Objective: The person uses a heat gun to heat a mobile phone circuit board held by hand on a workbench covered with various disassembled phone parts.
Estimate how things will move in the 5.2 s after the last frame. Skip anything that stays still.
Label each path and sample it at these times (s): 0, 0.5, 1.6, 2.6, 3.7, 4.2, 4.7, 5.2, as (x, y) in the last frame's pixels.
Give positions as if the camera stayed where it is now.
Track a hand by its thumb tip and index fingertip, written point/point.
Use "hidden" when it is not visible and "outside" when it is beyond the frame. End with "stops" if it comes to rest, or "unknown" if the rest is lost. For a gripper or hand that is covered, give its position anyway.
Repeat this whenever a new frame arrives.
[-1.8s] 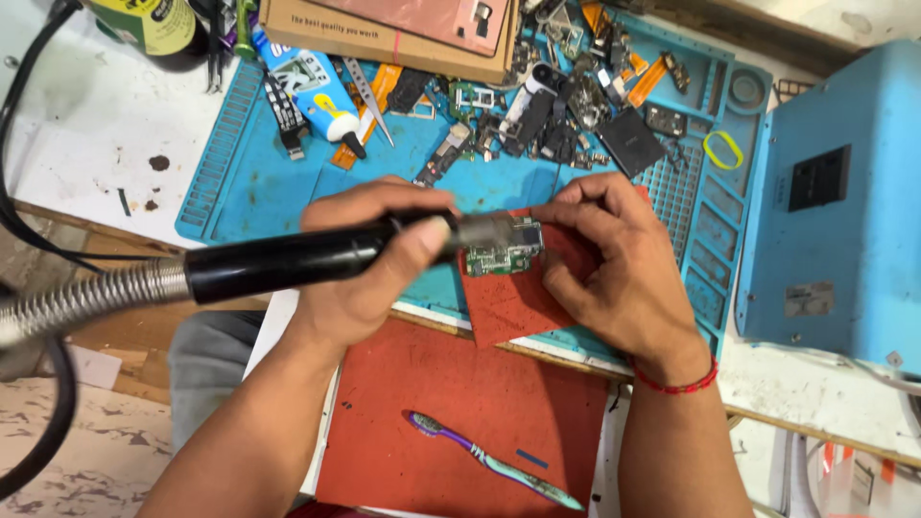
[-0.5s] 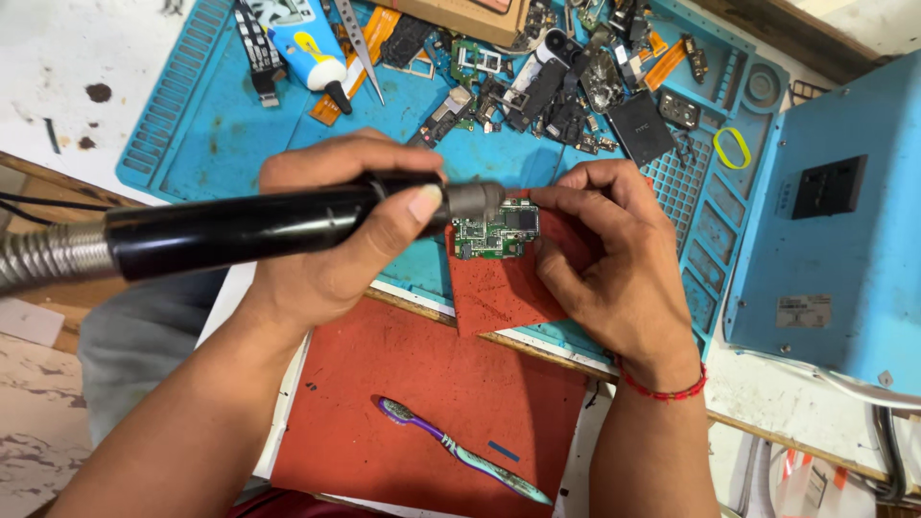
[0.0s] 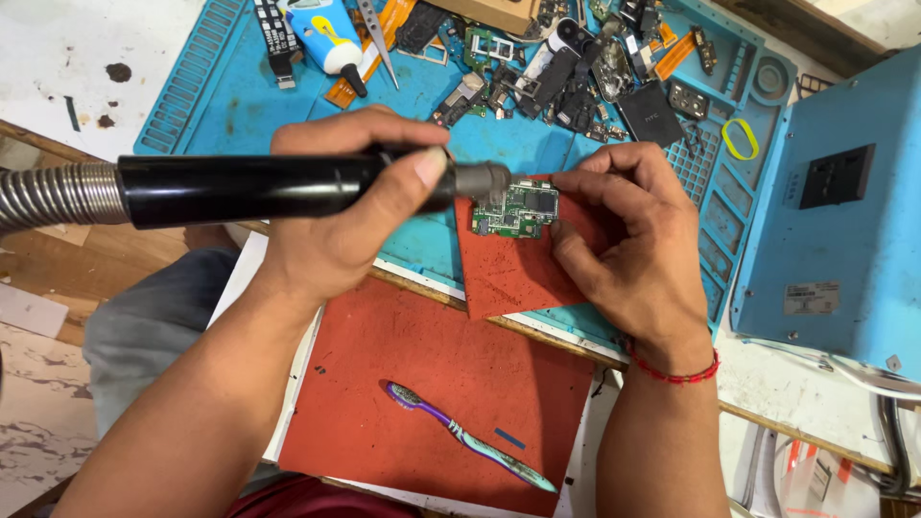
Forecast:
black heat gun with metal nozzle: (302, 187) (328, 197) (324, 208) (326, 199) (327, 213) (331, 213) (341, 222) (311, 207)
left hand: (430, 160)/(442, 144) (457, 193)/(464, 170) (459, 201)/(464, 183) (452, 170)/(448, 143) (458, 207)/(464, 176) (466, 206)/(466, 180) (472, 214)/(470, 185) (442, 201)/(447, 182)
right hand: (565, 231)/(559, 183) (567, 237)/(552, 184) (557, 236)/(551, 183) (557, 241)/(550, 182) (557, 238)/(549, 182) (558, 240)/(549, 182) (552, 235)/(552, 192) (548, 251)/(563, 204)

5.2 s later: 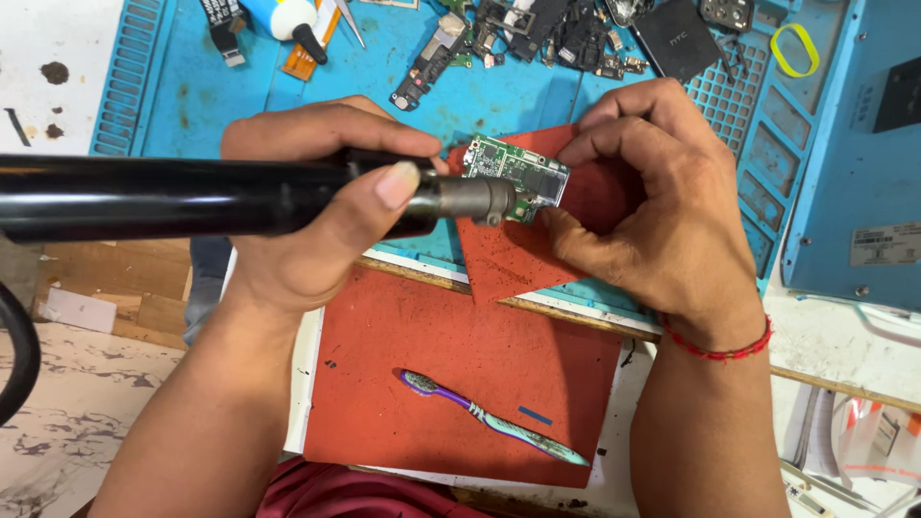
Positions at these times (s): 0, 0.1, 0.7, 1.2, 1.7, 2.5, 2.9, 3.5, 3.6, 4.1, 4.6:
black heat gun with metal nozzle: (245, 199) (258, 201) (237, 191) (268, 207) (258, 198) (265, 202) (264, 196) (267, 199) (274, 212) (262, 197) (259, 200)
left hand: (403, 175)/(418, 147) (410, 172)/(420, 133) (364, 185)/(411, 158) (417, 187)/(438, 150) (419, 167)/(427, 139) (428, 178)/(436, 137) (422, 179)/(430, 142) (436, 172)/(433, 132) (443, 191)/(438, 145) (430, 169)/(429, 123) (427, 175)/(431, 126)
right hand: (556, 216)/(571, 158) (554, 201)/(567, 149) (574, 206)/(550, 146) (559, 221)/(560, 135) (562, 214)/(551, 137) (556, 212)/(549, 132) (555, 211)/(548, 130) stops

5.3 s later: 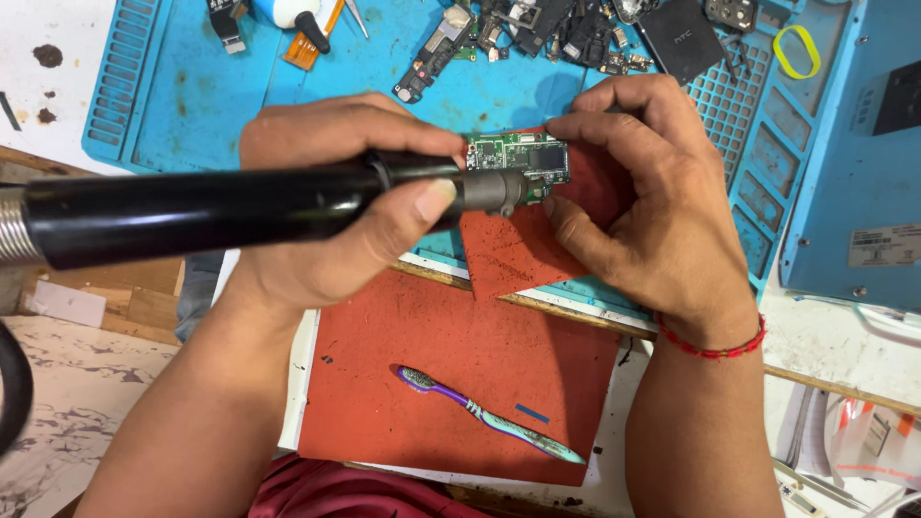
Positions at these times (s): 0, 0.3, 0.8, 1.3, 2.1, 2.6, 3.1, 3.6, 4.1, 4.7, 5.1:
black heat gun with metal nozzle: (271, 206) (285, 199) (284, 202) (288, 207) (277, 183) (283, 195) (283, 193) (292, 207) (319, 206) (295, 197) (299, 204)
left hand: (440, 181)/(443, 131) (450, 173)/(444, 128) (445, 183)/(444, 141) (448, 183)/(447, 141) (436, 158)/(442, 120) (449, 171)/(449, 138) (449, 176)/(449, 131) (460, 189)/(457, 145) (467, 198)/(469, 151) (456, 177)/(460, 145) (452, 202)/(461, 157)
right hand: (556, 206)/(562, 136) (562, 211)/(568, 137) (559, 207)/(553, 129) (563, 215)/(558, 136) (558, 194)/(568, 118) (563, 210)/(569, 129) (577, 205)/(565, 134) (574, 207)/(569, 140) (579, 207)/(571, 137) (577, 204)/(565, 131) (582, 212)/(573, 136)

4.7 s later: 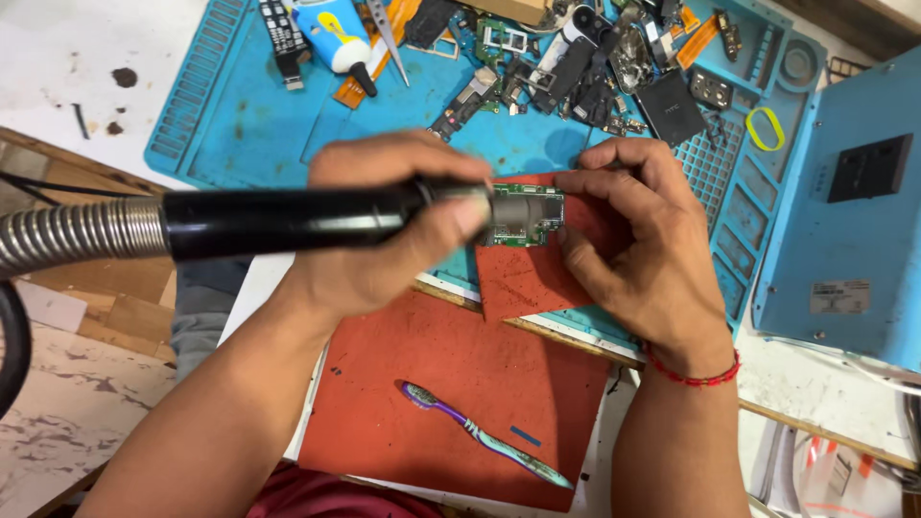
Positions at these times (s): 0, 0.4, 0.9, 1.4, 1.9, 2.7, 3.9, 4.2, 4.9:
left hand: (477, 211)/(478, 186) (472, 231)/(479, 195) (467, 211)/(466, 180) (464, 203)/(465, 180) (463, 212)/(468, 176) (465, 209)/(464, 169) (469, 215)/(473, 177) (471, 214)/(473, 177) (457, 198)/(460, 168)

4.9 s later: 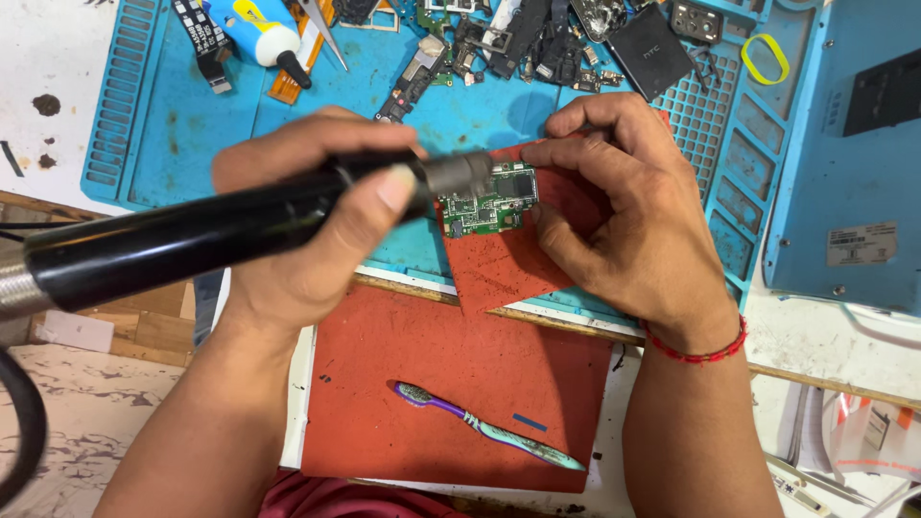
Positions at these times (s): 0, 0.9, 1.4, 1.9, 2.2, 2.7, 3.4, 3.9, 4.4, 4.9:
black heat gun with metal nozzle: (259, 222) (269, 223) (263, 221) (241, 220) (259, 241) (295, 238) (257, 229) (255, 219) stops
left hand: (398, 184)/(407, 148) (417, 206)/(425, 161) (414, 200)/(419, 157) (392, 194)/(405, 159) (403, 204)/(411, 164) (390, 233)/(400, 183) (390, 200)/(407, 156) (390, 185)/(404, 145) (392, 184)/(403, 137) (399, 191)/(409, 156)

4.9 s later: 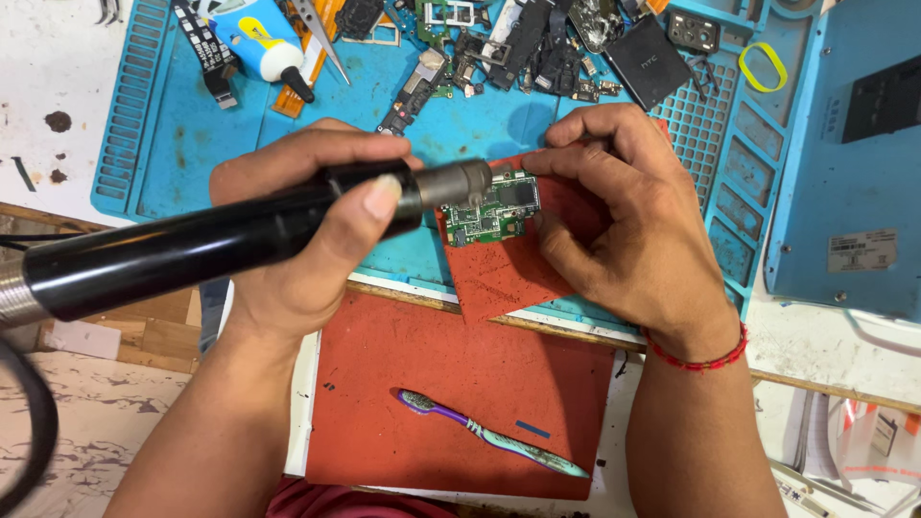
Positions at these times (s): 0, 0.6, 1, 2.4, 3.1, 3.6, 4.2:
black heat gun with metal nozzle: (259, 230) (276, 243) (278, 243) (258, 232) (272, 253) (258, 245) (246, 212)
left hand: (397, 203)/(408, 166) (415, 216)/(424, 171) (418, 221)/(426, 177) (395, 206)/(408, 165) (397, 236)/(415, 192) (382, 238)/(404, 189) (364, 171)/(390, 145)

